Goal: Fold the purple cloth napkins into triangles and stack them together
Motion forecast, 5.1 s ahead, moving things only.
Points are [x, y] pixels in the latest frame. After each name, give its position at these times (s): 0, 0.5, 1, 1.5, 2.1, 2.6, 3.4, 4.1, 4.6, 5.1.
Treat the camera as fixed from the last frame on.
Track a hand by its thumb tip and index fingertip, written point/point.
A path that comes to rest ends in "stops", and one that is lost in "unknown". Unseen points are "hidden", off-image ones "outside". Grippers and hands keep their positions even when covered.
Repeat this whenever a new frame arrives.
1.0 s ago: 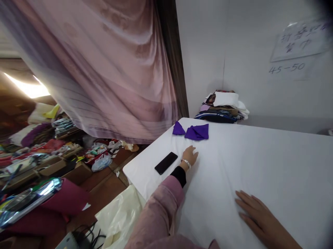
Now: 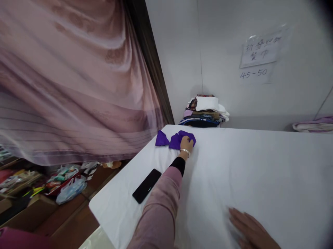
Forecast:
purple cloth napkin: [188, 136] [239, 196] [245, 221] outside [246, 223] outside outside [262, 241] [259, 247] outside
left hand: [193, 142]/[193, 141] [223, 201]/[221, 191] [225, 234]/[232, 225] [222, 225]/[218, 216] [221, 219]/[215, 221] [219, 220]/[216, 218] [250, 232]/[244, 232] [199, 197]/[199, 209] [177, 185]/[171, 200] [160, 173]/[157, 185]

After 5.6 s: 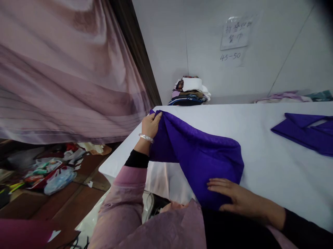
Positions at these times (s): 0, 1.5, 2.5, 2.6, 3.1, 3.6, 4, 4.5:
purple cloth napkin: [204, 158] [221, 120] [218, 156] [217, 154] [212, 151] [213, 153] [214, 152] [216, 152]
left hand: [161, 114]/[161, 122] [145, 117]/[147, 131] [175, 135]/[170, 143] [176, 134]/[172, 142] [174, 132]/[172, 139] [176, 132]/[174, 138] stops

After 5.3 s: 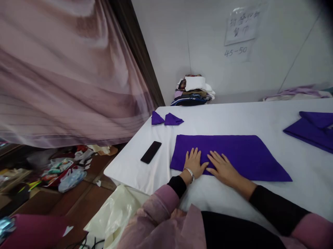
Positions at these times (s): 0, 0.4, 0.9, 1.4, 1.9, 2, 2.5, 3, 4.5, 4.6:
purple cloth napkin: [226, 154] [226, 156] [223, 156] [222, 155] [218, 156] [216, 156] [224, 157] [224, 157] [219, 156] [221, 155]
left hand: [208, 163]/[201, 152] [199, 156]/[194, 149] [178, 139]/[178, 139] [179, 138]/[179, 137] [180, 135]/[180, 135] [180, 135]/[179, 134] [182, 138]/[181, 135] [182, 138]/[181, 136] [196, 144]/[190, 138] [200, 143]/[194, 136]
right hand: [209, 169]/[208, 156] [270, 181]/[261, 174] [253, 170]/[248, 159] [252, 170]/[248, 160] [261, 142]/[263, 141] [258, 141]/[262, 141] [260, 141]/[263, 145] [261, 140]/[262, 144] [232, 159]/[232, 145] [208, 154]/[208, 142]

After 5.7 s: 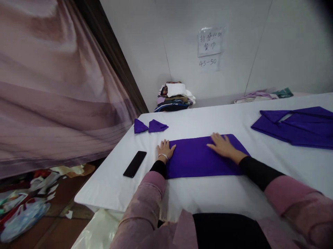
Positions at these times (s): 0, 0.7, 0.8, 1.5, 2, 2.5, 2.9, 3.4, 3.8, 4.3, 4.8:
left hand: [175, 145]/[168, 141] [175, 144]/[168, 140] [176, 144]/[169, 140] [165, 167]/[156, 159] [193, 167]/[188, 156] [173, 163]/[167, 154] [191, 146]/[184, 140] [185, 143]/[181, 139] [177, 144]/[177, 142] [173, 145]/[173, 143] [168, 142]/[166, 141]
right hand: [208, 145]/[211, 136] [244, 159]/[243, 148] [245, 159]/[244, 149] [248, 160]/[244, 154] [194, 167]/[193, 155] [243, 159]/[241, 150] [193, 150]/[193, 141] [233, 138]/[232, 133] [223, 139]/[221, 136] [228, 138]/[224, 136] [230, 134]/[229, 132]

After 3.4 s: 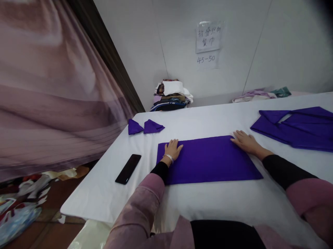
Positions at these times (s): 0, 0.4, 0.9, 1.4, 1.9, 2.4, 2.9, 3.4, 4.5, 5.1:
purple cloth napkin: [202, 160] [204, 160] [204, 160] [202, 160] [202, 159] [217, 163] [228, 157] [224, 158] stops
left hand: [182, 146]/[178, 140] [173, 147]/[174, 144] [170, 147]/[170, 145] [164, 144]/[162, 143] [164, 162]/[155, 154] [187, 147]/[179, 130] [239, 163]/[236, 149] [214, 171]/[207, 158] [211, 159]/[203, 149] [207, 150]/[202, 142]
right hand: [231, 140]/[231, 135] [222, 141]/[219, 138] [226, 140]/[222, 137] [229, 135]/[227, 134] [222, 180]/[214, 169] [226, 174]/[218, 164] [244, 156]/[237, 155] [243, 161]/[240, 150] [231, 173]/[225, 159] [213, 189]/[206, 168]

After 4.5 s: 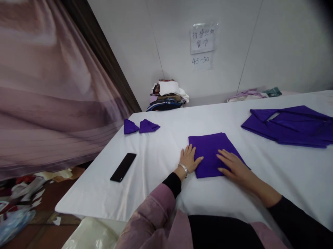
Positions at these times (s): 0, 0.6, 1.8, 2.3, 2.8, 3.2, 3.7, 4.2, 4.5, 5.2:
left hand: [203, 157]/[196, 147] [200, 148]/[195, 141] [201, 150]/[197, 141] [197, 147]/[193, 140] [197, 148]/[192, 140] [199, 146]/[193, 139] [191, 140]/[184, 135] [200, 145]/[192, 137] stops
right hand: [221, 169]/[216, 156] [204, 184]/[198, 165] [207, 161]/[206, 146] [210, 143]/[210, 135] [197, 146]/[196, 136] [209, 137]/[210, 130] unknown

